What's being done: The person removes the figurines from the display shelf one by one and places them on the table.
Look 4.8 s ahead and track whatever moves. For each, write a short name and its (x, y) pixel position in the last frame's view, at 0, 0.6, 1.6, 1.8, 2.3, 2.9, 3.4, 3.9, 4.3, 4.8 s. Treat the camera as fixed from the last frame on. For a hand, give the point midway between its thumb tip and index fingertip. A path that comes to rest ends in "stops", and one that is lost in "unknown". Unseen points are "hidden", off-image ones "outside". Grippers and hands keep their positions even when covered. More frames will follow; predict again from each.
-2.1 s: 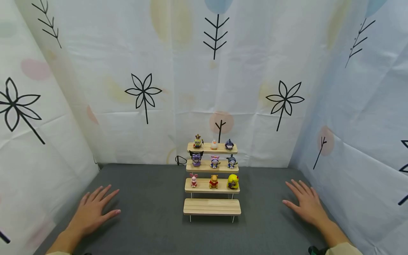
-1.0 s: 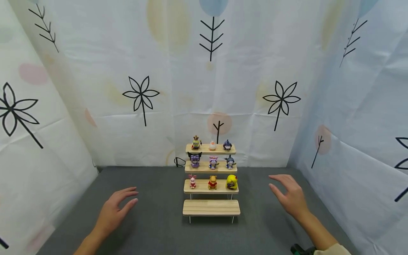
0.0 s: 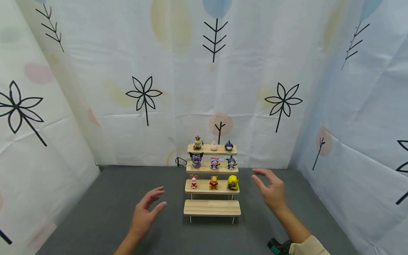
bright yellow figurine: (233, 183) (233, 183) (233, 183) (233, 182) (232, 182) (236, 176) (243, 165) (249, 162) (250, 166) (250, 173)
left hand: (162, 198) (176, 200) (188, 203) (189, 204) (191, 206) stops
right hand: (253, 174) (242, 178) (231, 182) (231, 182) (231, 182) (234, 177) (242, 165) (248, 162) (249, 166) (249, 174)

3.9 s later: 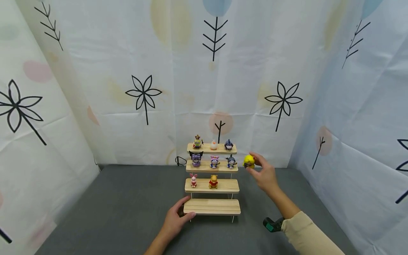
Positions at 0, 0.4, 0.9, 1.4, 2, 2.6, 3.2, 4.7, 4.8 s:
bright yellow figurine: (249, 161) (250, 165) (249, 173) (250, 176) (251, 179) stops
right hand: (248, 162) (248, 165) (248, 173) (249, 178) (250, 180) (252, 180) (256, 182) (225, 180) (222, 180)

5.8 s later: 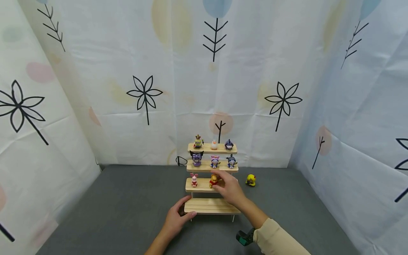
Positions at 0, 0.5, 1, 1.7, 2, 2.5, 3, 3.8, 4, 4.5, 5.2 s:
Winnie the Pooh figurine: (214, 181) (214, 181) (216, 181) (231, 170) (238, 166) (249, 166) (258, 170) (264, 180) stops
right hand: (210, 180) (210, 180) (212, 180) (228, 170) (236, 166) (247, 165) (256, 169) (264, 180) (264, 180) (264, 180) (268, 186)

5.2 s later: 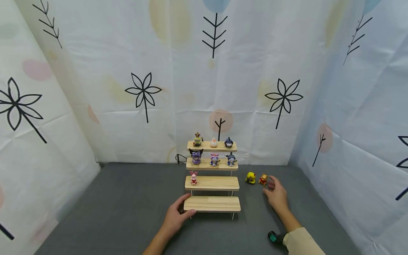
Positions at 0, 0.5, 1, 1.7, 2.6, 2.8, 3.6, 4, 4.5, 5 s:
pink Piglet figurine: (194, 178) (194, 178) (194, 178) (194, 178) (194, 178) (194, 178) (194, 177) (194, 177) (195, 177) (206, 175)
right hand: (268, 184) (264, 186) (253, 185) (229, 180) (199, 175) (194, 174) (190, 176) (190, 176) (191, 177) (202, 173)

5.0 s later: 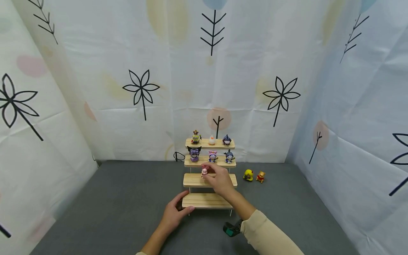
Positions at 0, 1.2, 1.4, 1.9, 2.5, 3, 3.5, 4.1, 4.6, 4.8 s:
pink Piglet figurine: (204, 172) (247, 171) (251, 173) (259, 181) (269, 184) (270, 181) stops
right hand: (200, 171) (245, 169) (249, 173) (258, 181) (268, 184) (270, 181) (271, 180) (275, 184) (276, 183) (270, 181)

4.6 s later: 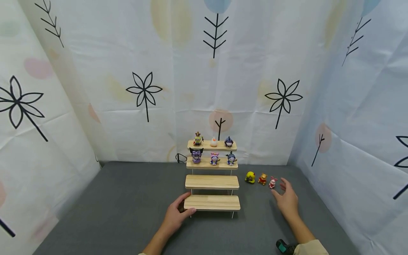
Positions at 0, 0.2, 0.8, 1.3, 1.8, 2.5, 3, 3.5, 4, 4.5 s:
blue-grey Kuromi figurine: (231, 159) (231, 159) (231, 159) (231, 159) (231, 159) (231, 159) (235, 157) (241, 156) (246, 162) (247, 172)
right hand: (278, 186) (272, 183) (254, 168) (239, 158) (231, 158) (230, 157) (234, 156) (241, 155) (245, 161) (246, 171)

